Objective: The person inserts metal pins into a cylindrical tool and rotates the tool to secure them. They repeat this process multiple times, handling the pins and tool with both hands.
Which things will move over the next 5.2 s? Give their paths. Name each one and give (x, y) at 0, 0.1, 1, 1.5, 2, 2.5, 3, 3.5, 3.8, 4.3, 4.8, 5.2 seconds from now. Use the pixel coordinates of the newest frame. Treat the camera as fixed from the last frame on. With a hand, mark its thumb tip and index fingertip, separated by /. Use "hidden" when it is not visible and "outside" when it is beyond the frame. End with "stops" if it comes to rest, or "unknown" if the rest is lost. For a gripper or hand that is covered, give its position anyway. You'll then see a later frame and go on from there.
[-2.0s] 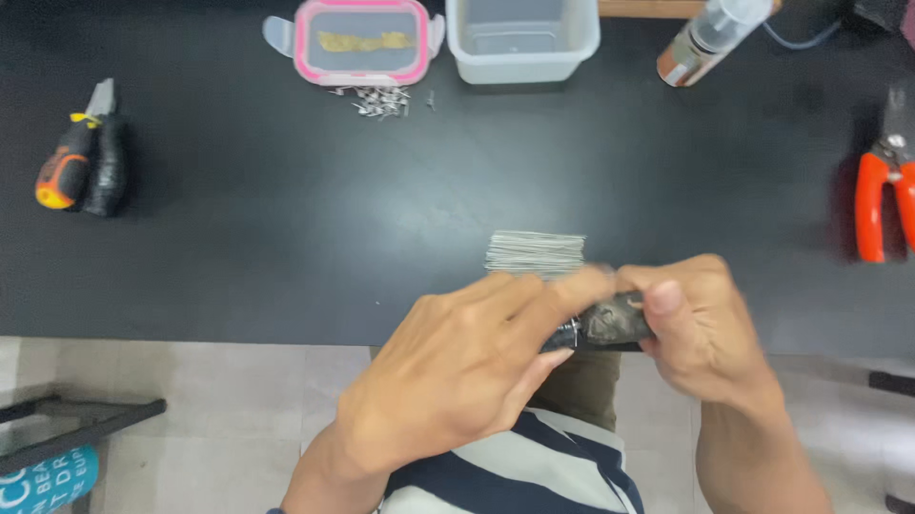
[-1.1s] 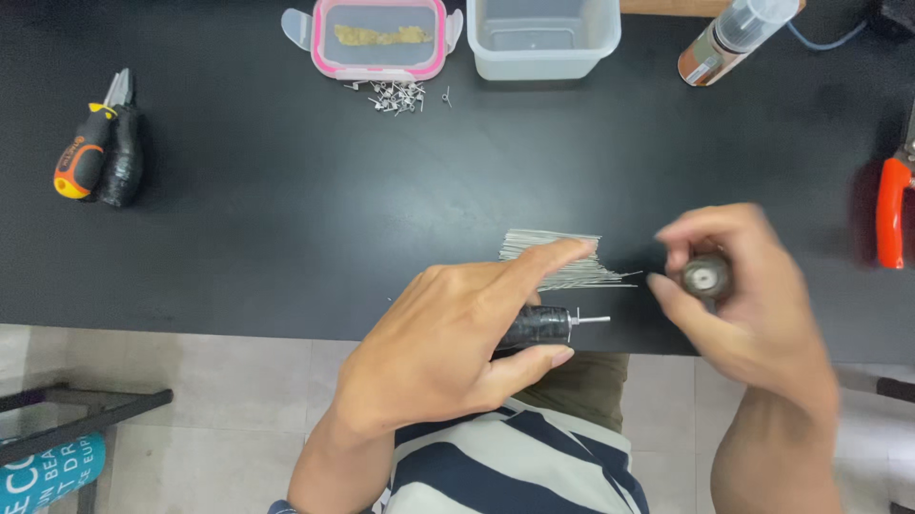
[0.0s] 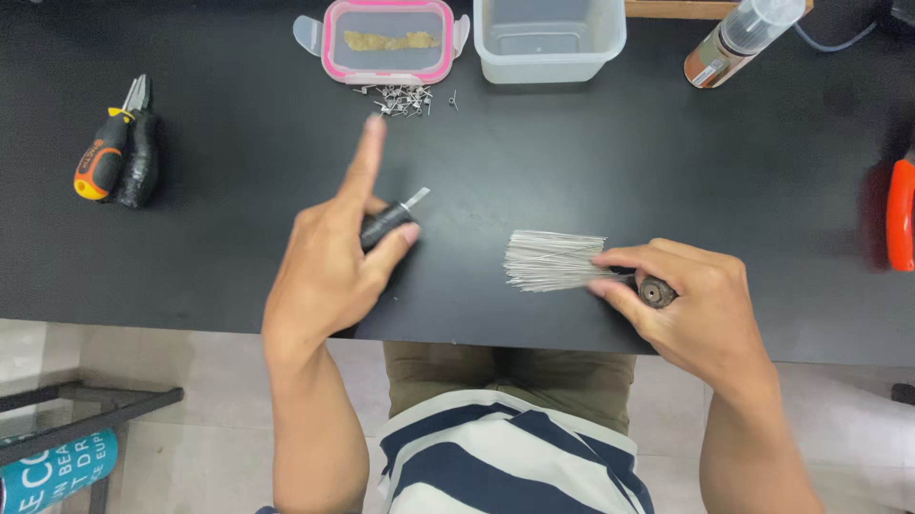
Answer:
black-handled tool with metal rod: (383, 226) (403, 241) (516, 358) (516, 364) (518, 322) (522, 323) (523, 328) (554, 343) (571, 355) (576, 342) (560, 333) (558, 335)
worn gray cylindrical winding tool: (655, 290) (656, 291) (703, 330) (697, 331) (642, 330) (647, 320) (621, 325) (633, 339) (639, 347) (635, 327) (624, 313) (622, 314)
thin metal pin: hidden hidden (580, 369) (579, 368) (580, 279) (578, 278) (570, 283) (589, 340) (612, 384) (595, 335) (579, 330) (582, 337)
left hand: (411, 235)/(375, 120) (438, 254)/(420, 150) (548, 399)/(601, 331) (547, 401)/(590, 356) (565, 365)/(576, 289) (569, 346)/(577, 290) (566, 345)/(572, 294) (580, 366)/(585, 316) (581, 366)/(607, 314) (583, 351)/(632, 258) (559, 342)/(590, 292) (563, 344)/(578, 304)
right hand: (591, 282)/(597, 264) (601, 270)/(598, 270) (618, 333)/(617, 332) (615, 331)/(611, 330) (651, 351)/(666, 316) (636, 348)/(682, 313) (617, 353)/(654, 319) (640, 366)/(647, 315) (635, 403)/(648, 307) (676, 323)/(628, 321) (680, 299)/(598, 290) (675, 358)/(592, 261)

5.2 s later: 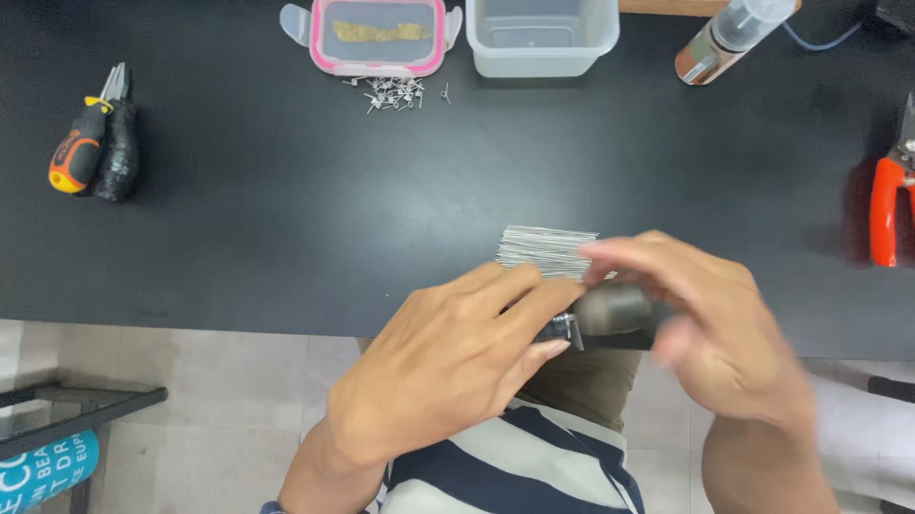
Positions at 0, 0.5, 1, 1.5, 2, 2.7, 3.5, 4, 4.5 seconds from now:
black-handled tool with metal rod: (552, 330) (542, 331) (508, 311) (408, 223) (428, 255) (509, 361) (512, 345) (519, 327) (527, 329)
worn gray cylindrical winding tool: (616, 308) (635, 322) (651, 283) (648, 285) (660, 281) (716, 308) (661, 282) (645, 331) (619, 330)
thin metal pin: (576, 331) (578, 326) (551, 304) (448, 205) hidden hidden hidden hidden hidden
thin metal pin: hidden hidden hidden hidden hidden (589, 356) (583, 304) (575, 283) (574, 282)
left hand: (557, 339)/(572, 299) (569, 363)/(579, 244) (539, 321)/(538, 297) (434, 234)/(445, 199) (470, 273)/(483, 212) (537, 398)/(587, 348) (556, 379)/(580, 321) (564, 352)/(577, 298) (570, 352)/(577, 296)
right hand: (670, 352)/(585, 255) (622, 351)/(625, 295) (588, 278)/(599, 250) (583, 279)/(591, 253) (595, 259)/(598, 261) (627, 312)/(628, 314) (665, 301)/(660, 257) (618, 356)/(657, 330) (608, 346)/(641, 323)

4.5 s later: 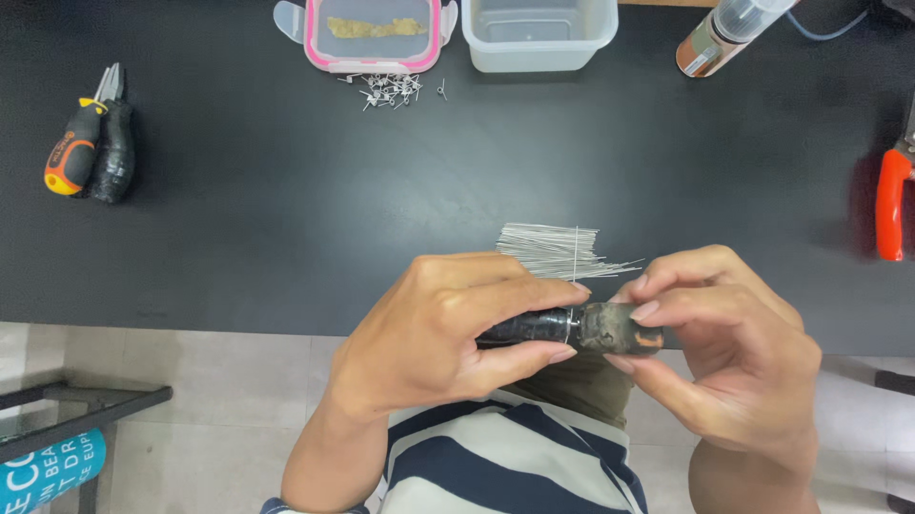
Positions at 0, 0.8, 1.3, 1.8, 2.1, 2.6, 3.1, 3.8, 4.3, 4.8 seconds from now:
black-handled tool with metal rod: (526, 328) (569, 347) (565, 333) (554, 332) (554, 328) (541, 329) (512, 308) (360, 212) (502, 345) (516, 370)
worn gray cylindrical winding tool: (620, 328) (635, 339) (624, 315) (616, 317) (616, 309) (633, 320) (656, 284) (658, 283) (768, 312) (721, 322)
thin metal pin: (573, 280) (596, 343) (574, 310) (581, 345) (574, 328) (578, 323) (556, 303) (407, 125) hidden hidden
thin metal pin: hidden hidden hidden hidden hidden hidden hidden hidden (619, 344) (589, 370)
left hand: (570, 351)/(577, 295) (576, 362)/(627, 254) (562, 343)/(601, 297) (568, 346)/(569, 307) (557, 339)/(571, 292) (575, 365)/(583, 249) (547, 322)/(549, 288) (383, 220)/(372, 114) (537, 380)/(577, 321) (543, 410)/(600, 347)
right hand: (609, 345)/(643, 322) (640, 364)/(625, 314) (686, 288)/(630, 339) (622, 364)/(615, 302) (685, 346)/(590, 259) (627, 351)/(628, 291) (592, 276)/(599, 250) (595, 260)/(596, 262) (667, 308)/(672, 298) (636, 328)/(631, 323)

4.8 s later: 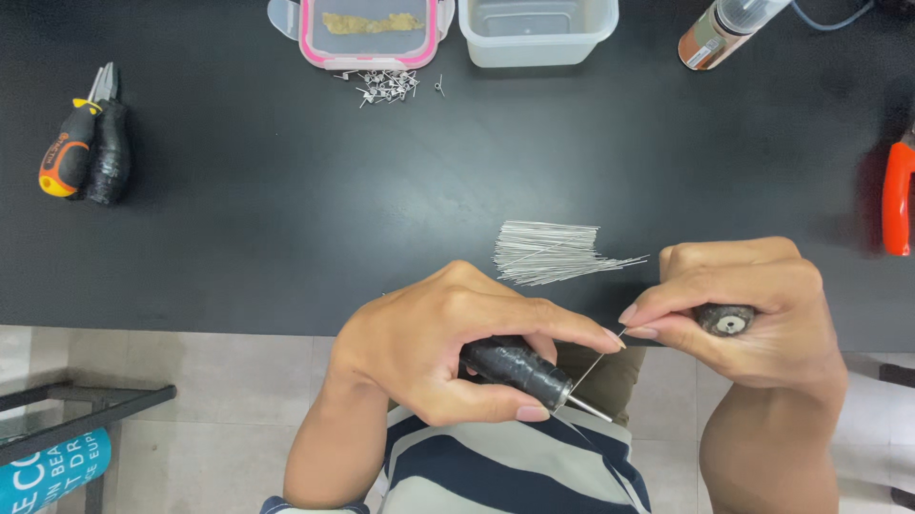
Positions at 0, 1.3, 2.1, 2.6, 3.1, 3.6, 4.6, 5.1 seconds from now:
black-handled tool with metal rod: (516, 368) (514, 364) (532, 335) (542, 333) (567, 346) (568, 332) (561, 330) (529, 327)
worn gray cylindrical winding tool: (725, 318) (714, 313) (638, 339) (628, 334) (633, 340) (625, 315) stops
thin metal pin: (590, 368) (587, 359) (586, 290) (578, 289) (611, 375) (586, 328) (585, 333) (564, 323)
left hand: (544, 409)/(601, 345) (551, 402)/(587, 364) (573, 360)/(587, 303) (584, 359)/(584, 302) (579, 358)/(602, 303) (576, 340)/(626, 253) (574, 348)/(566, 311) (563, 373)/(571, 252)
right hand: (638, 325)/(633, 320) (628, 312)/(626, 314) (621, 357)/(646, 348) (612, 353)/(658, 328) (625, 387)/(638, 307) (674, 298)/(601, 294) (617, 387)/(613, 285) (615, 355)/(618, 292)

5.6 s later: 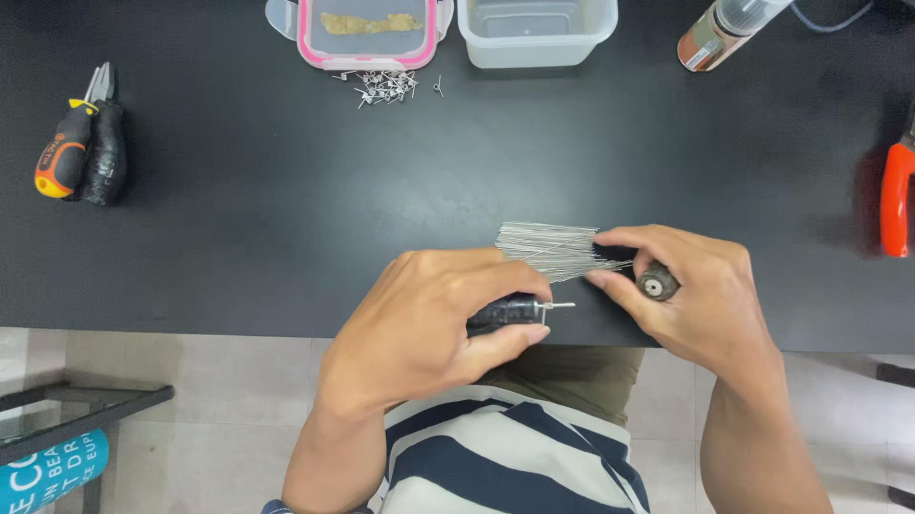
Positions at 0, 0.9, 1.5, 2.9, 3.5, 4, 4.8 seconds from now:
black-handled tool with metal rod: (503, 313) (430, 261) (522, 365) (527, 326) (535, 322) (573, 348) (564, 324)
worn gray cylindrical winding tool: (656, 281) (679, 273) (724, 318) (647, 330) (626, 324) (637, 337) (627, 312)
thin metal pin: hidden hidden (592, 367) (589, 285) (576, 287) (613, 376) (591, 348)
left hand: (537, 324)/(536, 299) (474, 281)/(486, 219) (553, 407)/(605, 345) (572, 362)/(587, 299) (577, 349)/(581, 294) (584, 364)/(604, 307) (574, 340)/(583, 294)
right hand: (594, 270)/(600, 243) (609, 251)/(606, 253) (632, 327)/(629, 322) (626, 360)/(664, 315) (612, 345)/(656, 315) (676, 403)/(631, 283) (616, 351)/(622, 294)

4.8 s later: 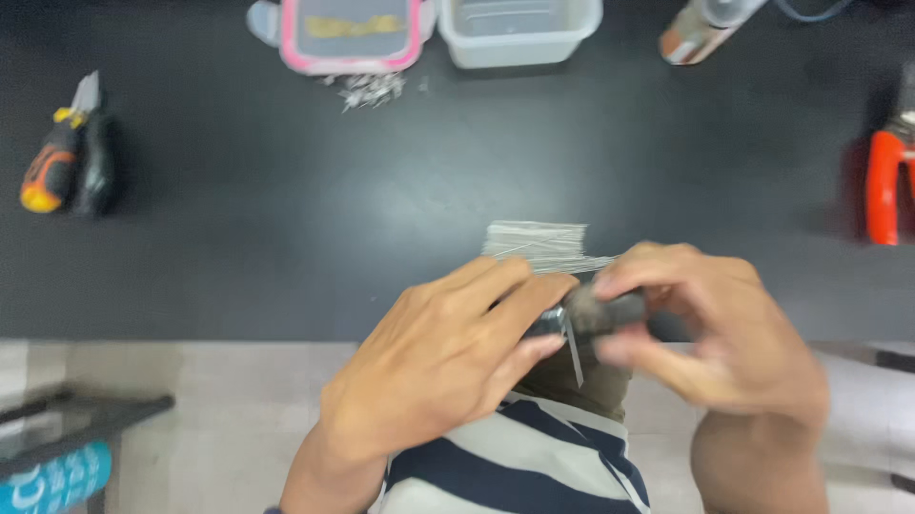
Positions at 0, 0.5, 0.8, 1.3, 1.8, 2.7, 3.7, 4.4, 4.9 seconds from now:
black-handled tool with metal rod: (545, 324) (543, 327) (539, 338) (507, 339) (463, 301) (403, 254) (485, 350) (492, 356) (495, 320)
worn gray cylindrical winding tool: (608, 310) (601, 308) (614, 324) (646, 302) (630, 274) (628, 278) (677, 302) (663, 292) (621, 318)
thin metal pin: (573, 347) (559, 321) (564, 337) (547, 332) (507, 291) hidden hidden hidden hidden
thin metal pin: hidden hidden hidden hidden hidden hidden (557, 347) (560, 334) (546, 270)
left hand: (555, 339)/(563, 294) (549, 341)/(587, 254) (550, 350)/(556, 309) (540, 374)/(554, 257) (497, 310)/(504, 280) (439, 267)/(440, 188) (515, 382)/(566, 318) (527, 385)/(561, 346) (543, 344)/(548, 284)
right hand: (599, 349)/(602, 292) (637, 278)/(622, 324) (599, 328)/(589, 310) (631, 328)/(659, 278) (567, 284)/(572, 234) (571, 264)/(573, 261) (595, 301)/(594, 304) (607, 336)/(617, 261) (614, 343)/(648, 302)

